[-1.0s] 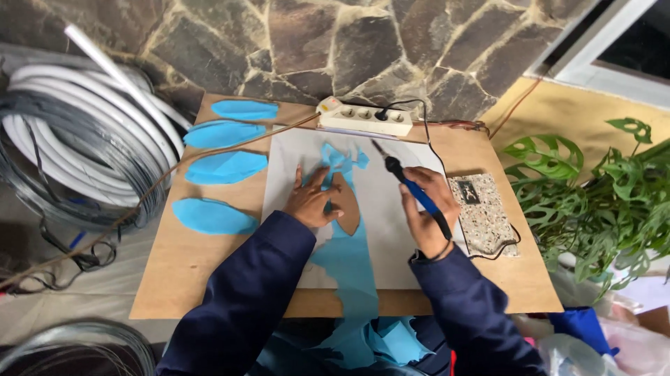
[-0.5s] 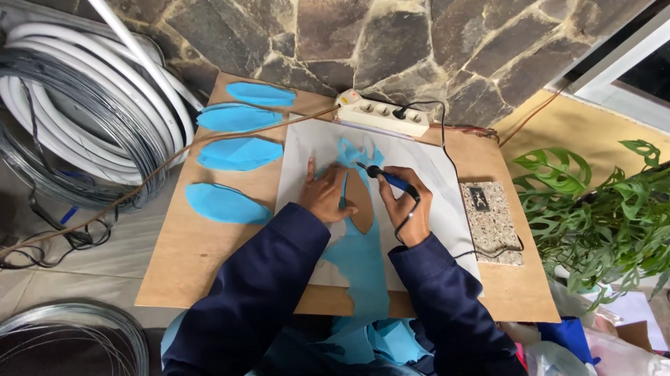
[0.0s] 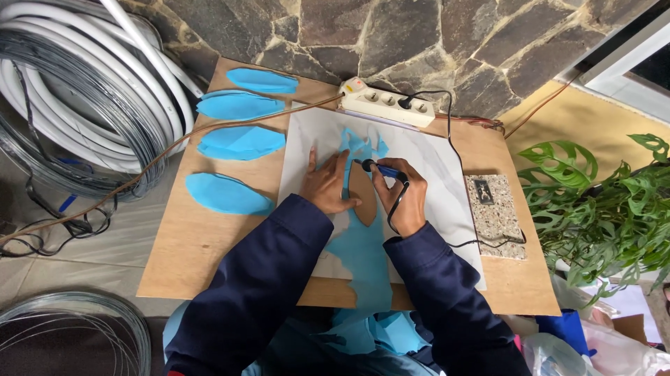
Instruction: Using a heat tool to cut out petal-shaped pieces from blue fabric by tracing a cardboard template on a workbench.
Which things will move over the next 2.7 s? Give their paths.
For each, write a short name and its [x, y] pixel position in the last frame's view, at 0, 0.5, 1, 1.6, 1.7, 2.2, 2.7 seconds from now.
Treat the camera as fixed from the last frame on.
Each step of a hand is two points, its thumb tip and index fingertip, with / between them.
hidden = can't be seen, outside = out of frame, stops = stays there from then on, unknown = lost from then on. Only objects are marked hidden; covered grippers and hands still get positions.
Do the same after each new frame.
blue and black soldering iron: [382, 170] [376, 171] [372, 174] [379, 173] [377, 174] [371, 175] [373, 185]
right hand: [374, 165]/[380, 163] [368, 166]/[374, 163] [363, 170]/[369, 170] [369, 168]/[372, 166] [367, 167]/[371, 166] [361, 169]/[365, 170] [363, 179]/[368, 178]

